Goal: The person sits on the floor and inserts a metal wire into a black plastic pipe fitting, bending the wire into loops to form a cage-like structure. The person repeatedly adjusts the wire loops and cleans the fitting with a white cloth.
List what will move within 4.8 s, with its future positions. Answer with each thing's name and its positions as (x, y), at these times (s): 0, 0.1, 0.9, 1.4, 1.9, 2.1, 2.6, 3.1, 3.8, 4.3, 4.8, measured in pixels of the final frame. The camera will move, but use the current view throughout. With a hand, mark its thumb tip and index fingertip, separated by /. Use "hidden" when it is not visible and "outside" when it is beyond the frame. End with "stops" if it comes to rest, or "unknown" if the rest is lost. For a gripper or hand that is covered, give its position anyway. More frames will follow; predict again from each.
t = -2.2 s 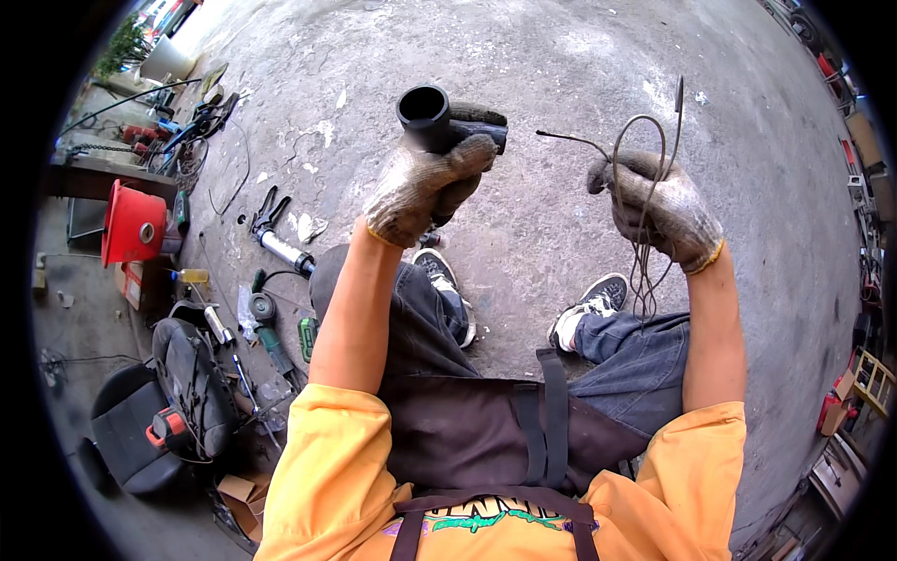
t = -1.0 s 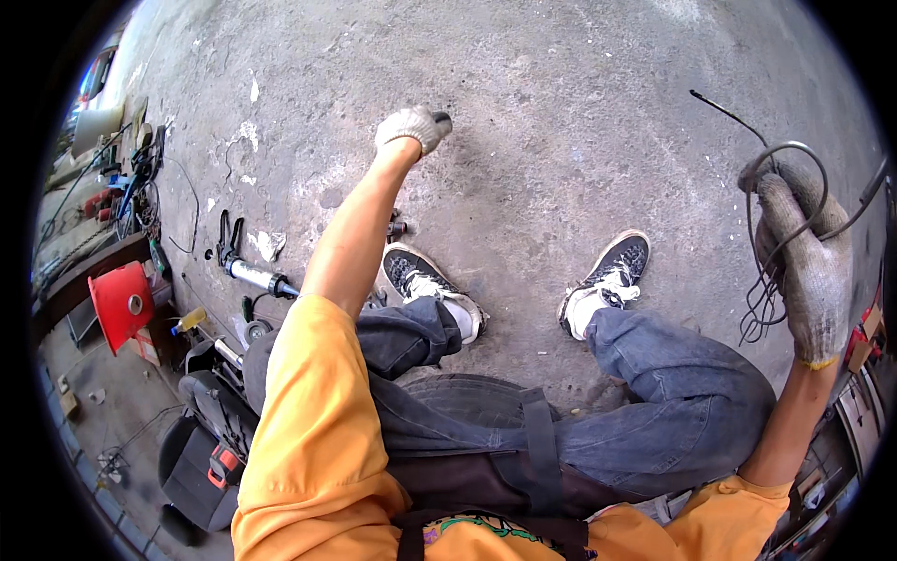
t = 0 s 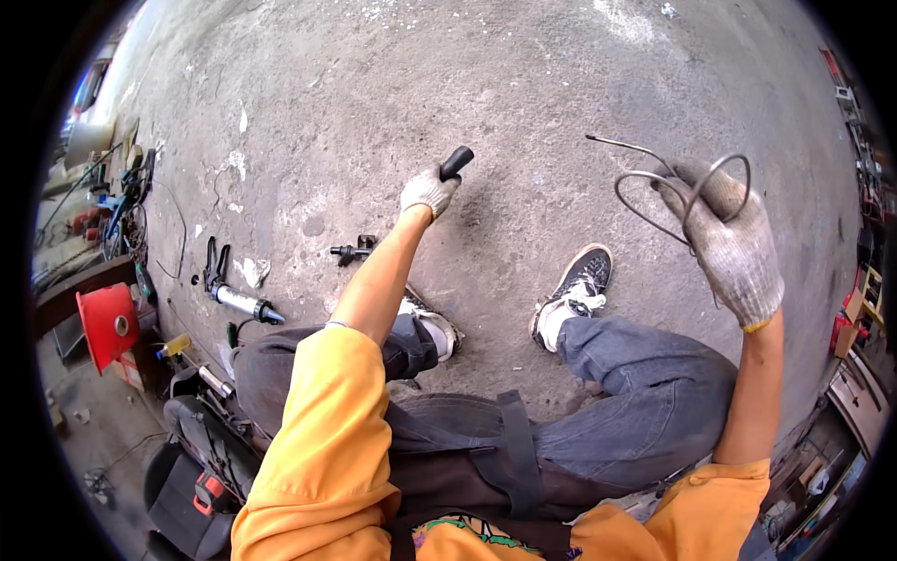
black plastic pipe fitting: (453, 164) (437, 147) (374, 147) (431, 213) (448, 233) (452, 237) (74, 244) (172, 338) (346, 373) (303, 289) (316, 278)
looped metal wire bundle: (684, 203) (665, 202) (572, 201) (523, 232) (607, 269) (638, 272) (656, 277) (597, 336) (517, 332) (473, 290) (472, 247)
left hand: (459, 180)/(443, 174) (445, 163)/(432, 157) (320, 139)/(345, 57) (416, 154)/(393, 141) (465, 207)/(462, 200) (482, 218)/(481, 217) (69, 289)/(74, 300) (100, 276)/(167, 197) (395, 328)/(400, 306) (277, 208)/(306, 235) (273, 194)/(314, 223)
right hand: (670, 187)/(668, 168) (660, 190)/(656, 169) (563, 221)/(562, 173) (526, 254)/(530, 216) (609, 256)/(606, 235) (627, 256)/(624, 242) (618, 273)/(614, 266) (591, 333)/(577, 298) (483, 334)/(484, 309) (430, 316)/(443, 285) (440, 287)/(440, 252)

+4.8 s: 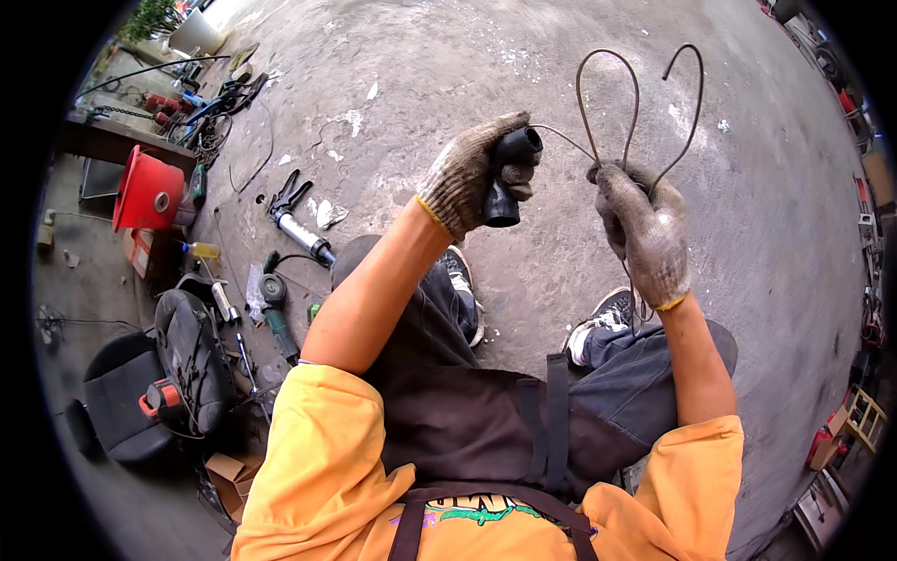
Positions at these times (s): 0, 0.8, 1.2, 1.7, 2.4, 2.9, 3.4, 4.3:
black plastic pipe fitting: (507, 168) (435, 131) (413, 122) (420, 115) (445, 118) (446, 125) (439, 104) (426, 86)
looped metal wire bundle: (619, 168) (521, 234) (489, 239) (473, 218) (494, 191) (496, 193) (510, 201) (519, 192)
left hand: (518, 111)/(531, 137) (415, 87)/(436, 99) (411, 86)/(423, 94) (416, 83)/(423, 92) (440, 88)/(454, 94) (450, 97)/(456, 103) (388, 61)/(450, 64) (368, 59)/(441, 56)
right hand: (606, 176)/(595, 175) (511, 234)/(515, 195) (481, 238)/(485, 196) (481, 214)/(489, 183) (510, 190)/(513, 173) (521, 196)/(519, 179) (502, 212)/(519, 189) (519, 208)/(522, 167)

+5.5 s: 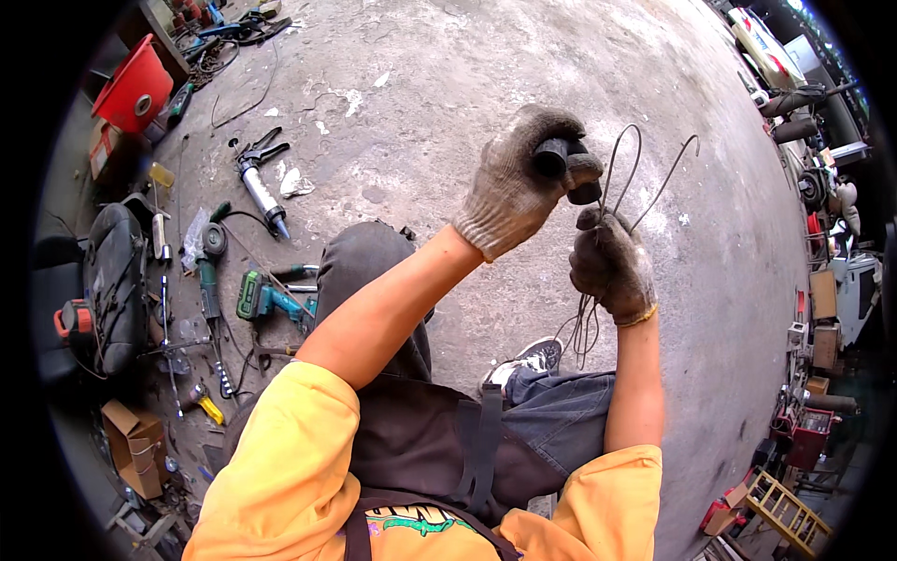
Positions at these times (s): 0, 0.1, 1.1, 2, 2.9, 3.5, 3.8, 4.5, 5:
black plastic pipe fitting: (563, 163) (558, 158) (504, 108) (530, 148) (548, 148) hidden hidden hidden hidden
looped metal wire bundle: (610, 217) (606, 218) (571, 221) (553, 212) (590, 216) (608, 220) (606, 223) (621, 234) (615, 211)
left hand: (591, 165)/(572, 128) (583, 162)/(566, 128) (502, 110)/(528, 96) (532, 136)/(549, 128) (549, 134)/(564, 127) (547, 135)/(569, 130) (541, 144)/(568, 140) (571, 151)/(566, 144) (558, 155)/(572, 153)
right hand: (604, 220)/(581, 222) (600, 219)/(577, 221) (568, 234)/(583, 218) (550, 225)/(563, 215) (569, 217)/(579, 202) (578, 219)/(587, 207) (582, 221)/(592, 207) stops

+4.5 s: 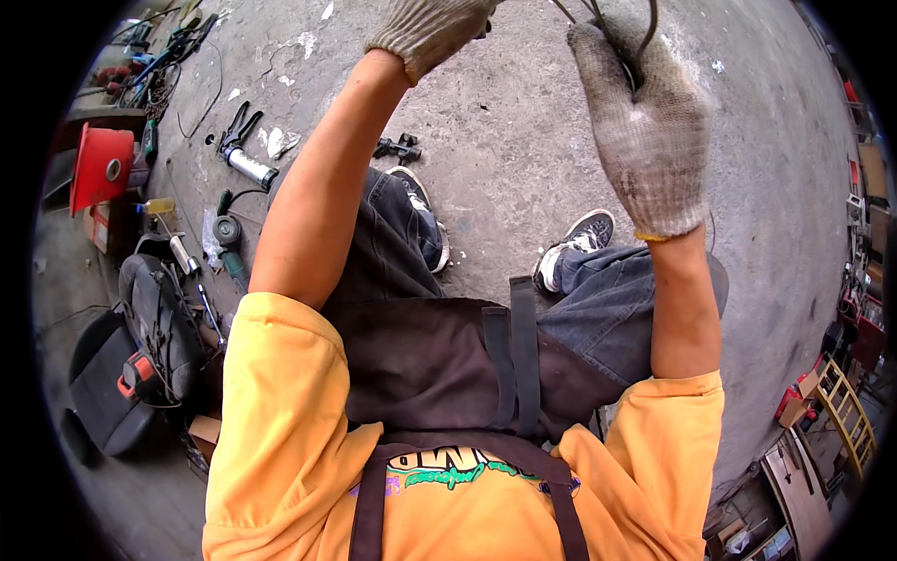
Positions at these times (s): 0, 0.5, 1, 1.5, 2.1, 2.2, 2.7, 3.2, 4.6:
black plastic pipe fitting: hidden hidden (612, 7) (613, 36) (620, 41) (608, 28) (554, 10) (587, 38) (550, 35)
looped metal wire bundle: (624, 53) (608, 30) (682, 56) (704, 80) (681, 65) (692, 66) (704, 75) (687, 81) (660, 89)
left hand: outside outside (598, 20)/(616, 17) (642, 65)/(646, 55) (623, 60)/(635, 43) (618, 50)/(631, 33) (568, 30)/(579, 15) (598, 72)/(607, 56) (583, 49)/(589, 52)
right hand: (567, 48)/(580, 24) (569, 47)/(582, 32) (678, 79)/(665, 81) (685, 96)/(670, 87) (661, 76)/(646, 73) (665, 77)/(652, 70) (682, 79)/(665, 69) (668, 92)/(653, 84) (639, 107)/(630, 86)

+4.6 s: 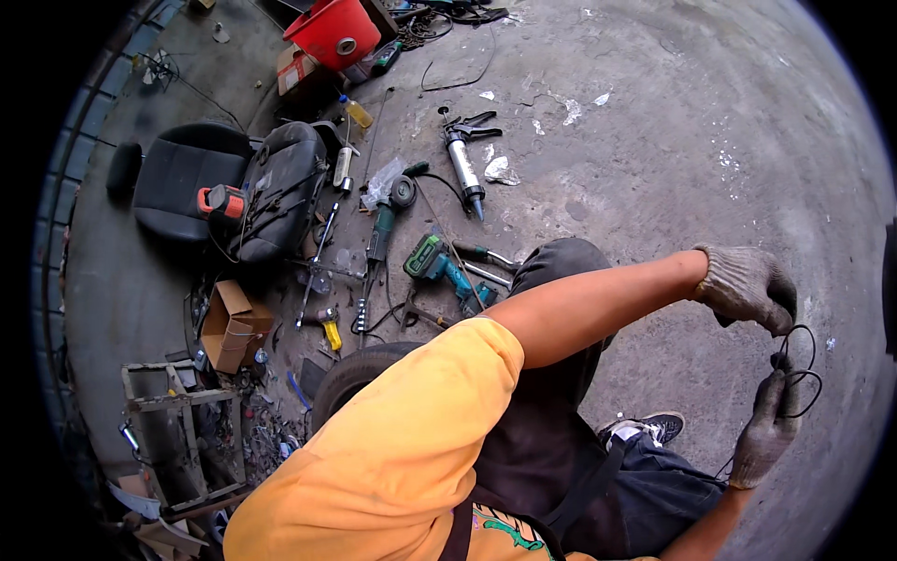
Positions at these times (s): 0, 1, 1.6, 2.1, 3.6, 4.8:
black plastic pipe fitting: (771, 309) (788, 321) (773, 320) (770, 317) (754, 213) (746, 208)
looped metal wire bundle: (792, 372) (800, 372) (787, 355) (792, 378) (807, 380) (746, 301)
left hand: (781, 335)/(779, 332) (822, 296)/(801, 315) (810, 299)/(788, 313) (813, 288)/(794, 306) (769, 185)/(771, 189) (760, 171)/(768, 201)
right hand: (774, 377)/(778, 359) (789, 372)/(774, 362) (774, 358)/(776, 342) (783, 363)/(764, 362) (794, 378)/(789, 371) (752, 316)/(752, 314)

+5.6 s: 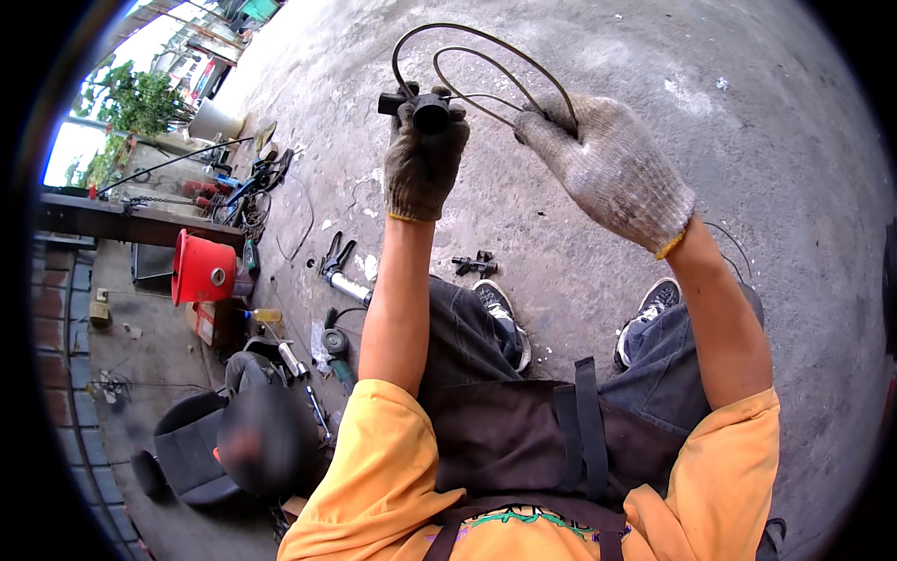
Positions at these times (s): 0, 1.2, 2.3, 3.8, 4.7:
black plastic pipe fitting: (425, 111) (395, 110) (389, 278) (464, 129) (459, 158)
looped metal wire bundle: (540, 112) (555, 138) (610, 237) (654, 122) (602, 149)
crumpled white cloth: (370, 266) (370, 266) (374, 265) (568, 129) (531, 160)
left hand: (393, 108)/(412, 90) (382, 108)/(374, 96) (389, 281)/(384, 273) (497, 109)/(495, 103) (458, 131)/(470, 120)
right hand: (521, 125)/(535, 127) (535, 145)/(541, 168) (609, 245)/(615, 247) (627, 126)/(623, 125) (575, 163)/(572, 155)

